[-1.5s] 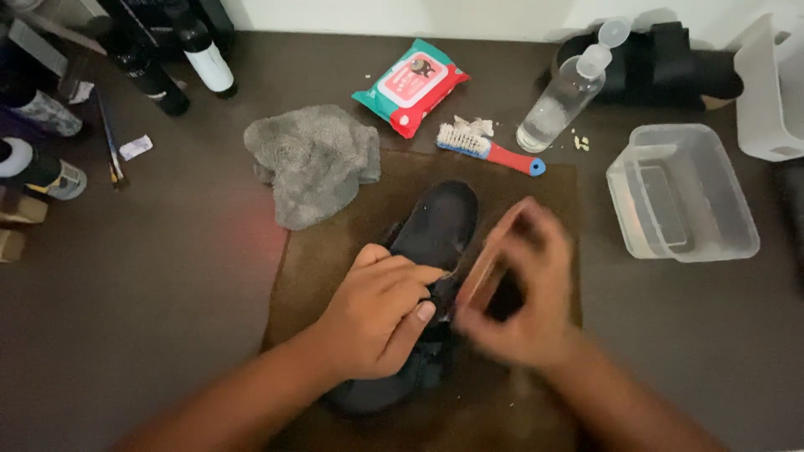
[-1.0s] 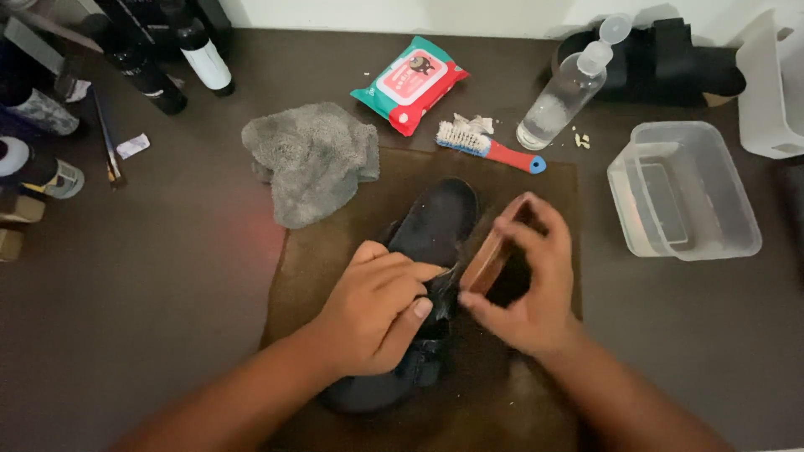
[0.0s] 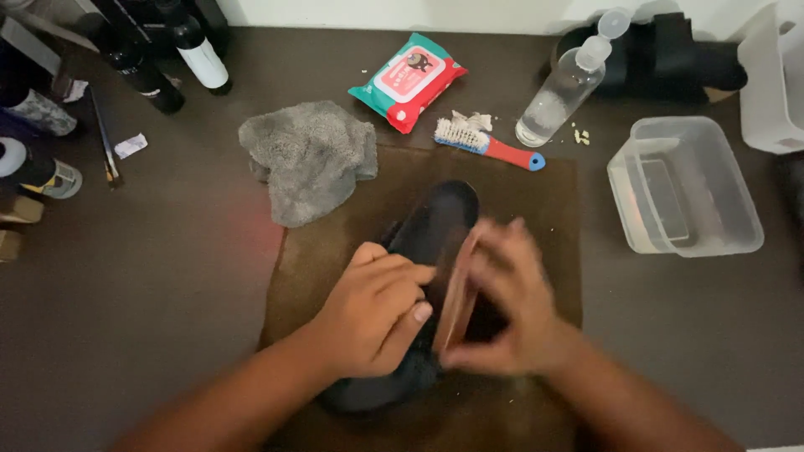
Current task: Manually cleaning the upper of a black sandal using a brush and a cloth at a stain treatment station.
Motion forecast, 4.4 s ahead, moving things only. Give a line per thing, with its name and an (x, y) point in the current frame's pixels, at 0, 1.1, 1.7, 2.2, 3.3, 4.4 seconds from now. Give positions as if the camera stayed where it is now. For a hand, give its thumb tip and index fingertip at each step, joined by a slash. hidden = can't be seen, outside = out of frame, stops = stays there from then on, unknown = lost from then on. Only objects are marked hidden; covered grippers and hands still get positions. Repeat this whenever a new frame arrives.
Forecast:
black sandal: (416, 299) (414, 297) (412, 298) (409, 298) (408, 302) (390, 304)
wooden shoe brush: (457, 291) (475, 264) (483, 252) (479, 251) (490, 245) (526, 245)
left hand: (422, 307)/(411, 312) (425, 305)/(427, 298) (420, 301)/(413, 305) (419, 300)/(409, 307) (415, 294)/(443, 266) (394, 285)/(425, 266)
right hand: (447, 357)/(475, 262) (452, 342)/(484, 243) (449, 329)/(494, 231) (446, 332)/(470, 253) (465, 298)/(501, 231) (523, 283)/(562, 241)

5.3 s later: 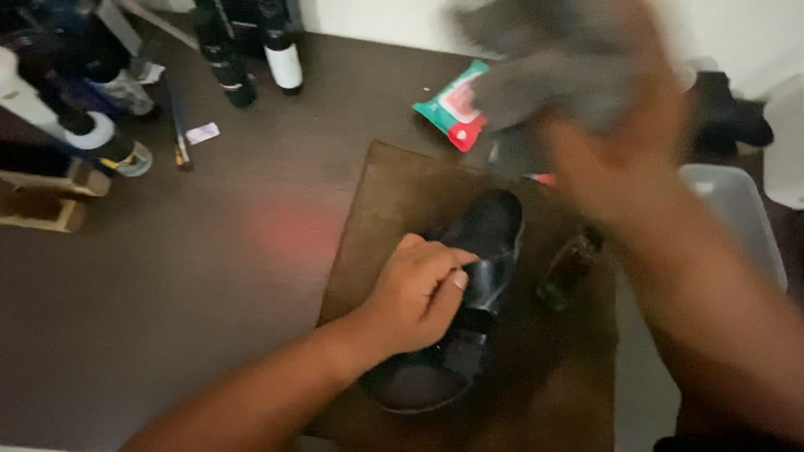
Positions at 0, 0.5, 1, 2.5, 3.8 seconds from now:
black sandal: (460, 306) (467, 305) (473, 311) (477, 311) (487, 308)
gray microfiber cloth: (543, 75) (523, 254) (562, 327) (513, 295) (512, 273)
left hand: (459, 274)/(479, 271) (466, 267)/(478, 281) (482, 292)/(497, 288) (493, 299)/(480, 317) (501, 301)/(489, 323)
right hand: (554, 129)/(579, 13) (520, 286)/(510, 232) (599, 355)/(571, 313) (508, 299)/(517, 296) (503, 277)/(522, 294)

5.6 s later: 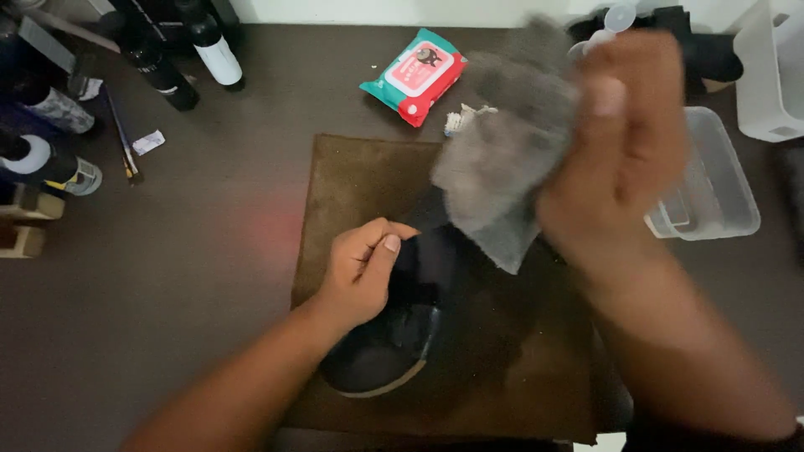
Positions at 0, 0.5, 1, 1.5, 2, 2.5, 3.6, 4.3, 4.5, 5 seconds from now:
black sandal: (410, 291) (410, 286) (410, 279) (434, 286) (445, 294) (442, 288) (433, 286) (434, 282) (437, 280) (442, 284)
wooden shoe brush: hidden hidden hidden (544, 221) (585, 231) (566, 225) (484, 279) (470, 305) (479, 284) (476, 271)
gray microfiber cloth: (509, 151) (415, 148) (364, 146) stops
left hand: (394, 238)/(409, 255) (391, 239)/(408, 250) (389, 233)/(407, 248) (421, 255)/(422, 271) (483, 335)/(461, 262) (440, 282)/(439, 268) (445, 282)/(446, 268) (434, 270)/(434, 270) (437, 270)/(436, 271) (449, 291)/(439, 282)

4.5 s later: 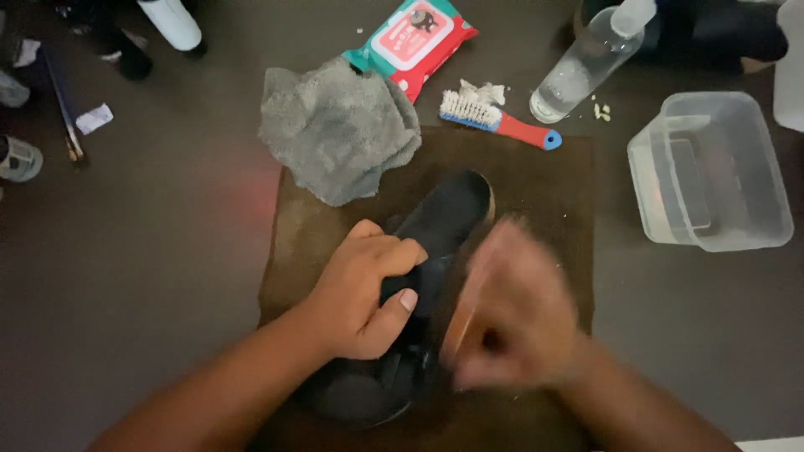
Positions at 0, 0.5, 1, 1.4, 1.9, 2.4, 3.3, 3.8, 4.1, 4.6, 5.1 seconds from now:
wooden shoe brush: (465, 299) (462, 285) (469, 287) (477, 279) (475, 287) (468, 295) (456, 324) (443, 346) (439, 346) (444, 346) (453, 312)
left hand: (414, 291)/(416, 285) (428, 310)/(419, 295) (432, 309)/(421, 300) (416, 302)/(422, 288) (411, 293)/(420, 286) (397, 276)/(407, 289) (404, 279)/(409, 290) (403, 282)/(413, 286) (395, 267)/(394, 287) (410, 294)/(407, 297) (421, 307)/(417, 302)
right hand: (463, 353)/(477, 273) (460, 346)/(475, 264) (465, 348)/(477, 271) (467, 363)/(471, 288) (467, 367)/(466, 296) (465, 372)/(468, 307) (461, 377)/(465, 325) (461, 403)/(450, 355) (444, 427)/(437, 363) (451, 421)/(438, 360) (446, 367)/(449, 296)

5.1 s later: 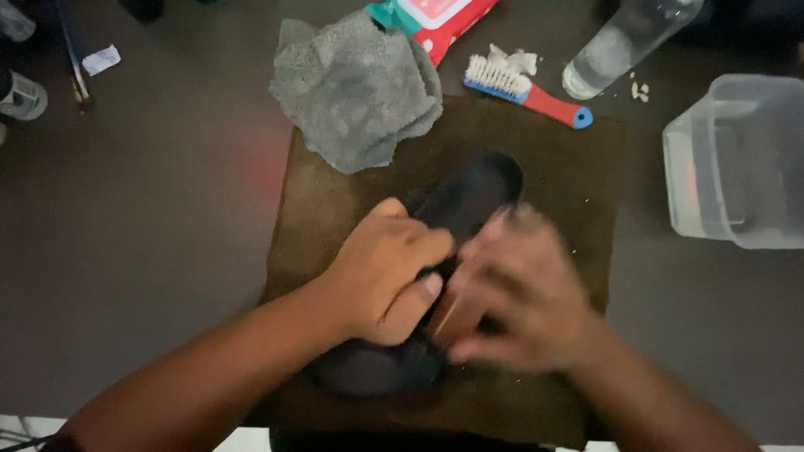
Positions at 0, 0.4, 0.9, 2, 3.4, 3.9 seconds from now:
wooden shoe brush: (467, 289) (474, 263) (461, 300) (525, 216) (506, 244) (513, 235)
right hand: (455, 345)/(464, 272) (463, 312)/(487, 238) (457, 322)/(457, 285) (476, 275)/(485, 250) (483, 321)/(495, 253) (476, 306)/(499, 240)

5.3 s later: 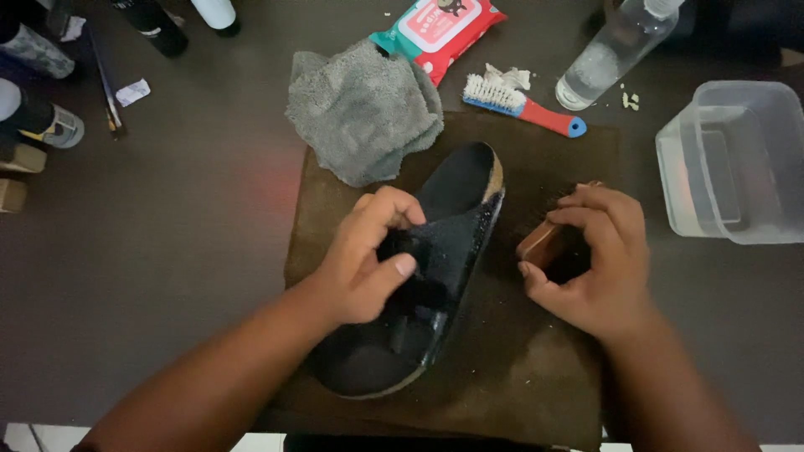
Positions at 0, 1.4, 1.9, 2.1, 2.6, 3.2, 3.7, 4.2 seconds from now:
black sandal: (421, 272) (405, 277) (389, 274) (387, 268) (379, 304) (402, 290) (394, 290) (391, 283)
wooden shoe brush: (550, 234) (557, 251) (569, 230) stops
gray microfiber cloth: (364, 110) (364, 110) (364, 110) (337, 111) (425, 252) (490, 195) (467, 212) (457, 211)
left hand: (409, 257)/(420, 227) (408, 247)/(390, 239) (375, 237)/(390, 250) (371, 219)/(384, 245) (355, 223)/(387, 249) (394, 237)/(416, 242) (386, 235)/(387, 255) (383, 215)/(383, 247)
right hand: (522, 261)/(554, 217) (564, 249)/(609, 256) (377, 143)/(338, 58) (357, 107)/(353, 85) (425, 336)/(412, 279) (414, 232)/(449, 225) (438, 213)/(470, 216) (456, 205)/(486, 210)

